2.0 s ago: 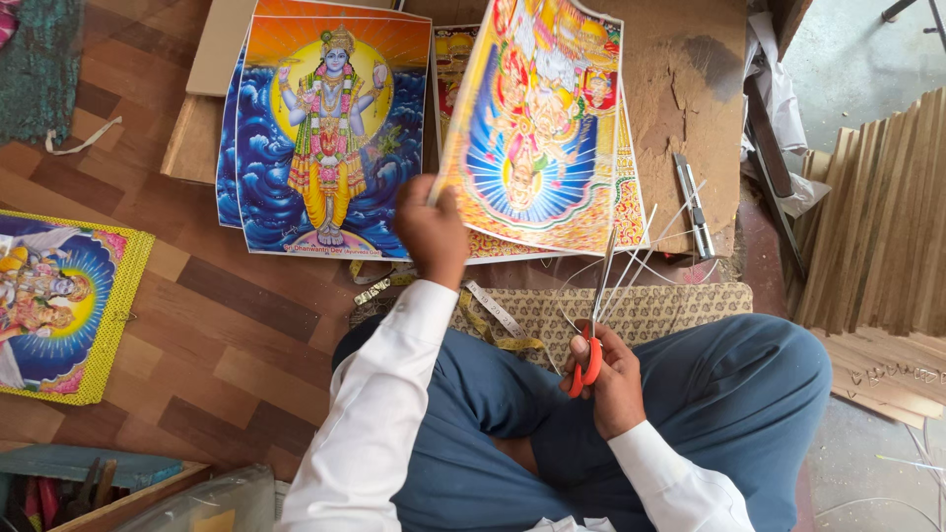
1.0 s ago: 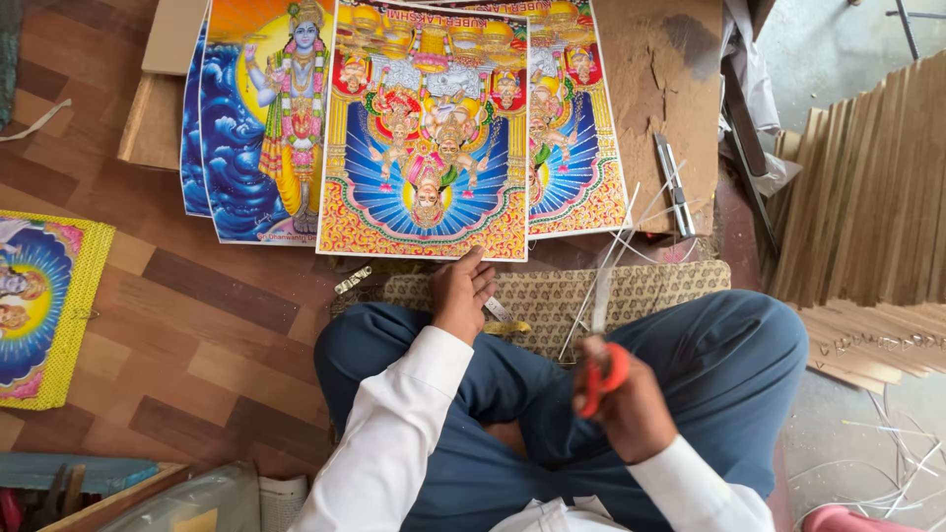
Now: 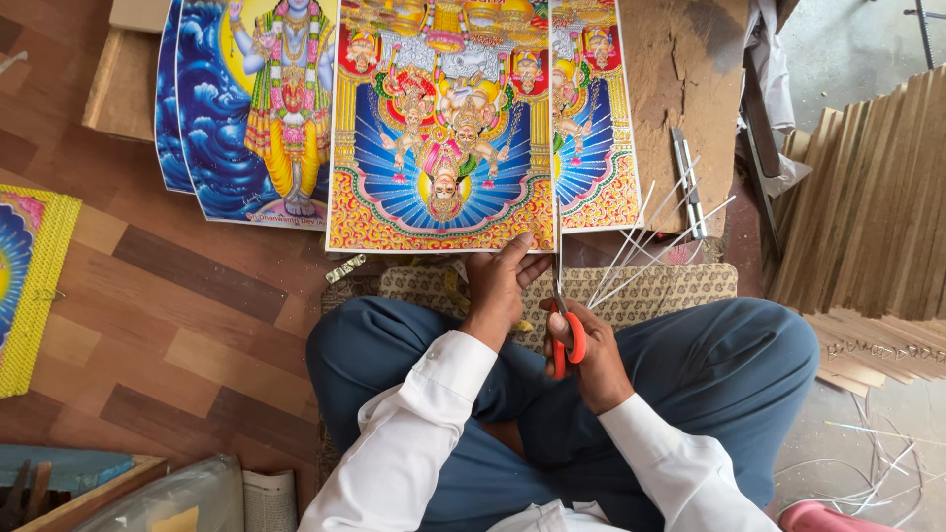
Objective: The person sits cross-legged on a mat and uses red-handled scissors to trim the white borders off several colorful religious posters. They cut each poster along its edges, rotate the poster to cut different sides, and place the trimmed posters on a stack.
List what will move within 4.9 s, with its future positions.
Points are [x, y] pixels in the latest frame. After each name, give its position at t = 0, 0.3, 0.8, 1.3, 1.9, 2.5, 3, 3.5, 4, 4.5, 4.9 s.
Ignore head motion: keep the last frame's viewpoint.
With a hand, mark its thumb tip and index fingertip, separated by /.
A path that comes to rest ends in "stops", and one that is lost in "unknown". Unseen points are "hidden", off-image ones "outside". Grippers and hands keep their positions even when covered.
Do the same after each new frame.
red-handled scissors: [560, 300] [559, 296] [558, 299] [560, 301] [565, 290] [565, 287] [565, 287] [569, 285] [569, 284] [573, 279] [581, 271]
Kuber Lakshmi poster: [443, 111] [444, 119] [444, 120] [449, 114] [462, 123] [461, 129] [461, 130] [470, 147] [470, 147] [477, 160] [488, 166]
left hand: [525, 235]/[522, 224] [526, 235]/[521, 224] [525, 234]/[524, 227] [529, 235]/[523, 227] [532, 251]/[527, 243] [533, 258]/[530, 253] [533, 258]/[529, 253] [536, 280]/[532, 273] [536, 283]/[534, 276] [535, 299]/[533, 291] [534, 309]/[535, 302]
right hand: [555, 313]/[540, 307] [552, 311]/[540, 305] [549, 317]/[541, 306] [547, 319]/[542, 306] [555, 305]/[544, 300] [554, 301]/[544, 293] [552, 299]/[541, 296] [560, 294]/[548, 295] [560, 293]/[549, 292] [563, 283]/[551, 279] [570, 268]/[555, 263]

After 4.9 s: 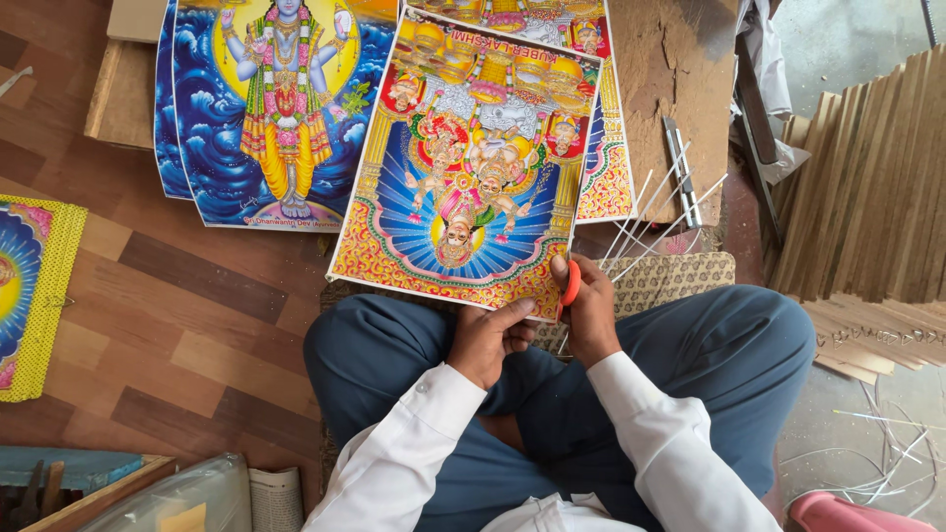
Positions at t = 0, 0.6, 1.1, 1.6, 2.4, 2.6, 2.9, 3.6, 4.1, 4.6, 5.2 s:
red-handled scissors: [571, 262] [577, 250] [585, 247] [586, 245] [603, 230] [602, 229] [606, 228] [630, 231] [606, 270] [566, 303] [609, 294]
Kuber Lakshmi poster: [475, 160] [478, 166] [480, 177] [475, 183] [479, 207] [480, 206] [483, 210] [466, 212] [430, 169] [428, 158] [479, 149]
left hand: [525, 301]/[526, 294] [524, 309]/[522, 303] [520, 322]/[518, 310] [517, 328]/[515, 314] [505, 357]/[505, 339] [506, 355]/[506, 340] [503, 360]/[505, 348] [420, 336]/[429, 310] [293, 240]/[283, 231] [439, 238]/[446, 229] [527, 272]/[519, 254]
right hand: [559, 259]/[545, 255] [567, 242]/[550, 250] [574, 234]/[561, 247] [575, 235]/[566, 251] [596, 212]/[584, 234] [593, 213]/[581, 232] [600, 210]/[587, 227] [621, 222]/[607, 234] [579, 278]/[580, 277] [550, 312]/[544, 310] [599, 304]/[587, 296]

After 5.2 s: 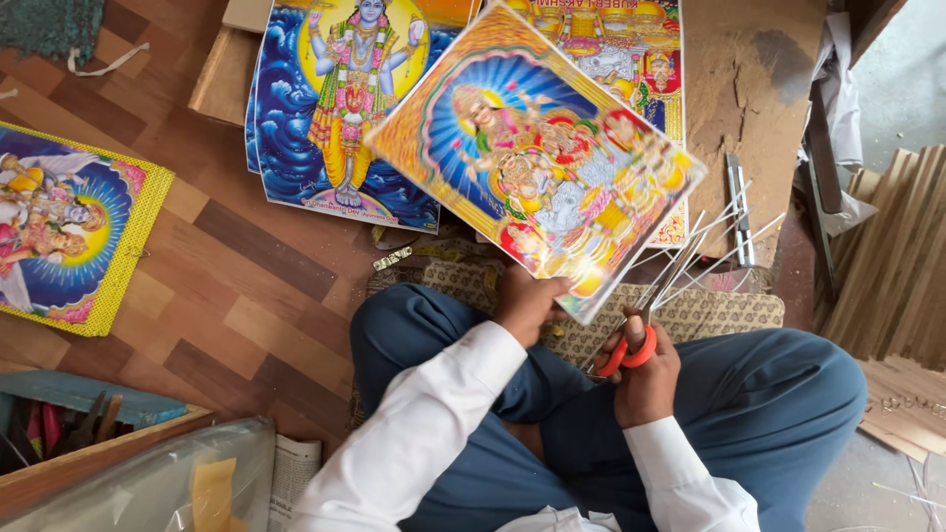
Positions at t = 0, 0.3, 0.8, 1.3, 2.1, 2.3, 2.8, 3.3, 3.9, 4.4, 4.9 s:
red-handled scissors: [647, 310] [621, 316] [598, 321] [591, 316] [590, 317] [591, 318] [593, 321] [599, 313] [598, 305] [604, 288] [614, 281]
Kuber Lakshmi poster: [535, 160] [488, 119] [486, 121] [488, 133] [494, 139] [495, 139] [496, 141] [511, 144] [511, 146] [520, 154] [536, 159]
left hand: [567, 281]/[561, 264] [424, 224]/[420, 210] [534, 236]/[536, 237] [561, 245]/[559, 240] [563, 250]/[561, 242] [564, 251]/[561, 242] [565, 253]/[563, 247] [572, 259]/[571, 256] [571, 264]/[574, 263] [576, 279]/[575, 279] [576, 289]/[577, 288]
right hand: [637, 318]/[625, 311] [607, 324]/[598, 318] [588, 331]/[579, 322] [590, 333]/[574, 327] [578, 330]/[573, 319] [579, 332]/[574, 320] [576, 336]/[576, 321] [586, 322]/[580, 312] [581, 313]/[576, 304] [595, 292]/[584, 294] [602, 285]/[593, 286]

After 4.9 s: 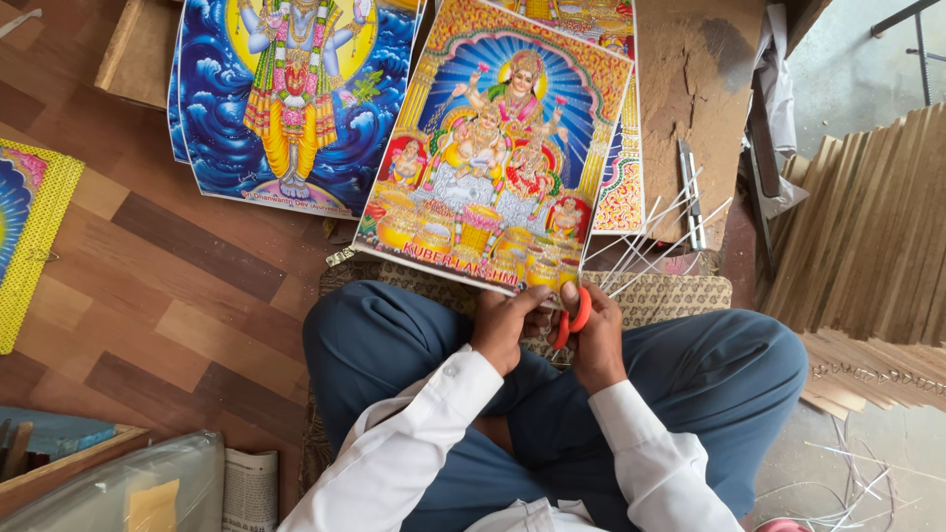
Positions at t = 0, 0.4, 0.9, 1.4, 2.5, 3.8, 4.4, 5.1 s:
red-handled scissors: [578, 279] [582, 276] [593, 266] [602, 263] [621, 245] [635, 231] [676, 241] [568, 320]
Kuber Lakshmi poster: [498, 148] [498, 157] [504, 168] [508, 177] [511, 191] [504, 204] [505, 197] [411, 136]
left hand: [540, 288]/[540, 285] [541, 297]/[539, 296] [538, 313]/[537, 310] [538, 321]/[538, 321] [532, 336]/[533, 336] [514, 350]/[516, 346] [486, 315]/[471, 297] [362, 207]/[369, 205]
right hand: [567, 284]/[556, 284] [571, 281]/[562, 277] [586, 258]/[571, 266] [595, 253]/[581, 268] [613, 228]/[604, 248] [630, 214]/[618, 229] [671, 224]/[652, 241] [559, 332]/[548, 321]

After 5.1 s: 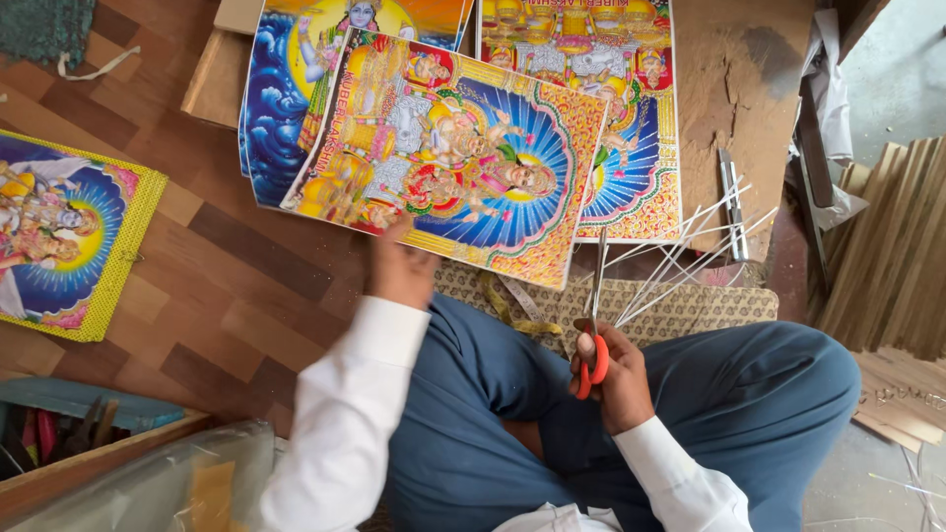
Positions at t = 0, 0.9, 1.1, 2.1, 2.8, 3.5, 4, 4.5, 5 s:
red-handled scissors: [594, 325] [594, 328] [593, 327] [594, 334] [597, 315] [604, 307] [609, 295] [610, 293] [616, 287]
Kuber Lakshmi poster: [451, 155] [469, 164] [468, 166] [473, 165] [478, 168] [485, 174] [489, 174] stops
left hand: [406, 219]/[412, 218] [568, 256]/[562, 249] [569, 257]/[564, 248] [572, 259]/[566, 252] [577, 265]/[573, 261] [577, 277]/[571, 261] [580, 281]/[574, 278] [583, 279]/[577, 275] [581, 288]/[576, 277]
right hand: [584, 335]/[576, 327] [586, 340]/[575, 331] [582, 340]/[574, 331] [576, 347]/[577, 331] [585, 320]/[579, 311] [592, 309]/[584, 310] [599, 296]/[591, 306] [598, 294]/[592, 303] [605, 286]/[593, 293]

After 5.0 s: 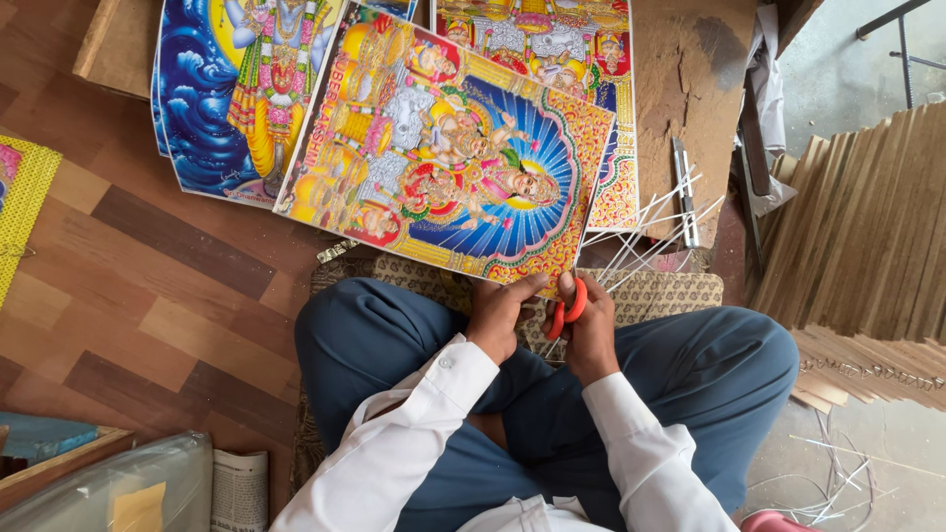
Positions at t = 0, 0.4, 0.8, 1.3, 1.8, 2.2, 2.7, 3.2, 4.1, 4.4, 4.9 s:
red-handled scissors: [575, 275] [575, 271] [580, 265] [577, 265] [582, 257] [593, 244] [600, 240] [616, 245] [616, 270] [621, 279] [602, 281]
Kuber Lakshmi poster: [446, 152] [446, 153] [448, 165] [444, 168] [444, 171] [451, 177] [458, 177] [407, 130] [260, 7] stops
Kuber Lakshmi poster: [544, 66] [544, 66] [544, 66] [544, 66] [544, 66] [544, 66] [544, 66] [544, 66] [558, 88] [588, 105] [590, 121]
left hand: [540, 276]/[533, 263] [541, 278]/[530, 262] [539, 289]/[532, 275] [535, 293]/[528, 279] [533, 300]/[525, 285] [533, 307]/[525, 289] [533, 311]/[526, 293] [471, 267]/[450, 243] [446, 192]/[415, 175] [445, 202]/[423, 193] [338, 157]/[331, 155]
right hand: [565, 274]/[551, 281] [565, 269]/[553, 272] [569, 262]/[554, 260] [567, 262]/[557, 256] [572, 252]/[562, 249] [584, 233]/[575, 249] [591, 227]/[582, 243] [601, 230]/[593, 243] [601, 275]/[596, 267] [602, 282]/[604, 271] [581, 290]/[583, 276]

